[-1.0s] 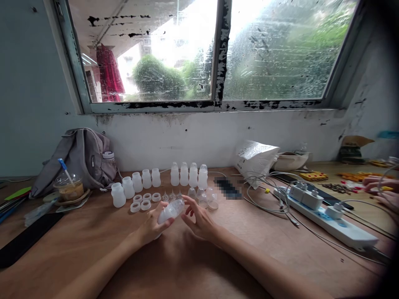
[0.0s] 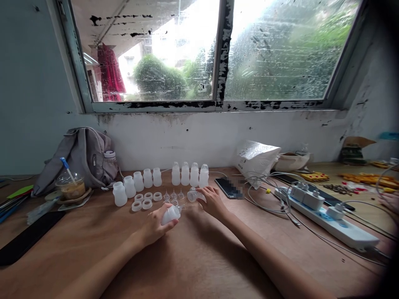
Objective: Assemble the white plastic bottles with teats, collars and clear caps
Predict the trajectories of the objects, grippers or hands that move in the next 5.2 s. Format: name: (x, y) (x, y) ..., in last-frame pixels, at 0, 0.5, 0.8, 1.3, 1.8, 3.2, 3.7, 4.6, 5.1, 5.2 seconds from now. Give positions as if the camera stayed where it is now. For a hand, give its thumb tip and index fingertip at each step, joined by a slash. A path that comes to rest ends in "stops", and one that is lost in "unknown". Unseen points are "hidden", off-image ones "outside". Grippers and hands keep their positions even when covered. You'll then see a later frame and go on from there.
white plastic bottle: (168, 217) (168, 216) (169, 218) (171, 223) (161, 231) (162, 229) (173, 217) (171, 216) (173, 203) (171, 192)
white screw collar: (175, 213) (175, 212) (176, 212) (178, 218) (174, 221) (181, 211) (187, 211) (188, 220) stops
clear silicone teat: (180, 208) (180, 208) (181, 208) (183, 215) (181, 218) (187, 207) (190, 207) (190, 215) stops
left hand: (176, 220)/(174, 210) (176, 219)/(174, 210) (177, 226)/(174, 210) (174, 233)/(176, 220) (171, 243)/(180, 225) (175, 231)/(175, 216) (176, 222)/(174, 203) (172, 223)/(173, 204) (168, 208)/(171, 199) (168, 197)/(169, 187)
right hand: (199, 197)/(195, 191) (198, 200)/(192, 192) (193, 200)/(189, 195) (177, 217)/(179, 216) (180, 230)/(174, 220) (190, 206)/(190, 208) (192, 206)/(190, 208) (190, 214)/(187, 211) stops

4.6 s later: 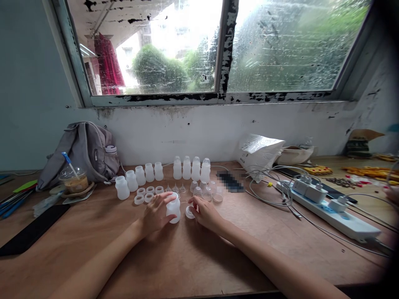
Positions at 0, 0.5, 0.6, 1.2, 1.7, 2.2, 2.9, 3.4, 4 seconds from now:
white plastic bottle: (173, 208) (176, 196) (173, 185) (168, 174) (168, 172) stops
white screw collar: (190, 213) (190, 212) (189, 212) (190, 212) (190, 212) (190, 212) (169, 203) (168, 204) (164, 203)
clear silicone teat: (192, 208) (192, 208) (191, 208) (193, 208) (192, 209) (192, 208) (171, 201) stops
left hand: (174, 216)/(175, 198) (170, 201)/(173, 193) (170, 190)/(171, 181) (169, 174)/(170, 167) (168, 171)/(169, 164) (172, 177)/(173, 170) (171, 208)/(172, 198) (172, 209)/(172, 200) (171, 207)/(170, 203)
right hand: (192, 207)/(189, 204) (192, 208)/(189, 206) (192, 208)/(189, 206) (192, 209)/(189, 207) (192, 209)/(189, 207) (189, 211)/(190, 208) (173, 201)/(171, 202) (175, 202)/(170, 201) (175, 201)/(170, 198)

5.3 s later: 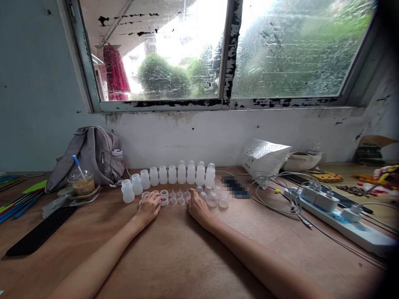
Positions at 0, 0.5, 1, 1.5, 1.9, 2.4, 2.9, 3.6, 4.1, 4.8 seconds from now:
white plastic bottle: (182, 175) (182, 175) (182, 175) (183, 176) (180, 186) (185, 215) (187, 219) (196, 216) (196, 217) (187, 231)
clear bottle cap: (182, 164) (182, 164) (182, 164) (184, 165) (186, 178) (195, 208) (197, 211) (208, 204) (209, 207) (214, 201)
white screw collar: (182, 168) (182, 168) (182, 168) (184, 169) (185, 180) hidden hidden (203, 211) (204, 212) (197, 215)
left hand: (160, 203)/(163, 201) (162, 204)/(166, 201) (171, 180)/(175, 174) (186, 172)/(186, 163) (185, 188)/(180, 171) (193, 219)/(191, 204) (196, 227)/(191, 210) (204, 223)/(199, 209) (206, 225)/(202, 212) (197, 218)/(200, 221)
right hand: (191, 200)/(189, 191) (189, 200)/(188, 190) (193, 205)/(191, 195) (197, 205)/(195, 194) (196, 202)/(194, 194) (191, 205)/(192, 207) (193, 207)/(195, 216) (206, 200)/(209, 210) (207, 200)/(212, 211) (217, 196)/(221, 206)

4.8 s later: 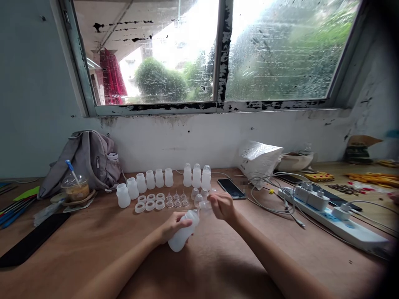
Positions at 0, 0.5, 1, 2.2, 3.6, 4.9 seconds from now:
white plastic bottle: (181, 234) (174, 230) (175, 231) (171, 231) (175, 232) (178, 211)
clear bottle cap: (208, 203) (219, 205) hidden (226, 211) stops
white screw collar: (192, 218) (184, 212) (185, 212) (180, 208) (187, 210) (194, 213)
clear silicone teat: (197, 212) (188, 205) (190, 204) (183, 201) (192, 204) (196, 207)
left hand: (192, 221)/(195, 224) (183, 212)/(188, 217) (185, 213)/(189, 219) (176, 223)/(185, 225) (179, 214)/(189, 226) (179, 217)/(180, 204)
right hand: (211, 198)/(215, 208) (210, 199)/(221, 202) unknown

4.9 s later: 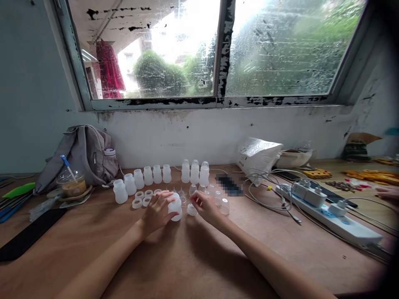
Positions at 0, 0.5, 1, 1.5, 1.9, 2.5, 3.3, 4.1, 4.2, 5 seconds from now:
white plastic bottle: (175, 208) (177, 172) stops
white plastic bottle: (185, 174) (185, 174) (185, 174) (185, 174) (185, 174) (185, 174) (185, 174) (185, 174) (185, 175) (174, 196)
clear bottle cap: (186, 163) (186, 163) (186, 163) (186, 163) (186, 163) (186, 163) (186, 163) (185, 163) (186, 162) (190, 189)
white screw collar: (192, 209) (193, 213) (194, 213) (188, 210) (167, 222) (151, 222) (139, 212) (136, 210) stops
white screw collar: (186, 167) (186, 167) (186, 167) (186, 167) (186, 167) (186, 167) (186, 167) (185, 167) (186, 166) (186, 191)
clear silicone teat: (194, 203) (196, 205) (198, 204) (192, 202) (165, 217) (146, 220) (161, 205) (154, 207) stops
left hand: (177, 213)/(177, 200) (178, 173)/(178, 166) (177, 174)/(178, 168) (177, 179)/(179, 175) (160, 230)/(164, 210) (156, 228)/(158, 221) (145, 216)/(146, 210) (143, 213)/(145, 200) (143, 212)/(146, 199) (159, 221)/(155, 198)
right hand: (193, 200)/(191, 202) (192, 209)/(192, 207) (193, 211)/(193, 207) (190, 207)/(189, 208) (171, 220)/(170, 221) (159, 221)/(155, 220) (172, 207)/(171, 201) (186, 171)/(187, 159) (187, 169)/(188, 158) (187, 187)/(189, 181)

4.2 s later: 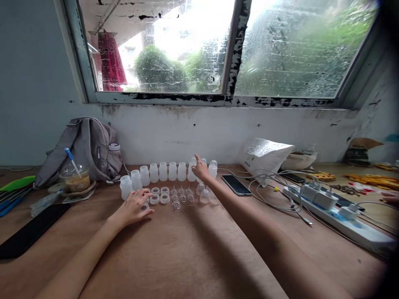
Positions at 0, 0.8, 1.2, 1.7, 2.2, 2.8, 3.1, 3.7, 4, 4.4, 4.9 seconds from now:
white plastic bottle: (191, 173) (184, 194) (171, 215) (170, 216) (174, 211) (173, 227) (173, 226) (173, 222) stops
clear bottle cap: (193, 160) (203, 188) (194, 207) (196, 202) (201, 201) (218, 196) (222, 206) (225, 207) stops
white screw collar: (193, 164) (197, 190) (187, 209) (187, 206) (191, 202) (191, 227) (191, 226) (190, 220) (189, 219) (187, 220) (187, 215)
clear silicone teat: hidden hidden (193, 207) (194, 202) (198, 200) (200, 227) (201, 227) (198, 220) (196, 217) (194, 221) (194, 212)
left hand: (152, 209)/(155, 197) (171, 220)/(167, 196) (174, 224)/(172, 208) (168, 205)/(176, 221) (177, 217)/(178, 210) (173, 237)/(176, 217) (173, 236)/(176, 217) (173, 232)/(175, 212) (173, 232)/(173, 214) (171, 232)/(168, 219) (172, 216)/(174, 226)
right hand: (195, 167)/(196, 156) (201, 186)/(201, 180) (194, 203)/(193, 204) (197, 207)/(195, 199) (202, 199)/(200, 195) (217, 202)/(218, 197) (219, 206)/(218, 200) (197, 217)/(193, 210) (190, 221)/(187, 218) (189, 220)/(184, 223) (193, 213)/(190, 205)

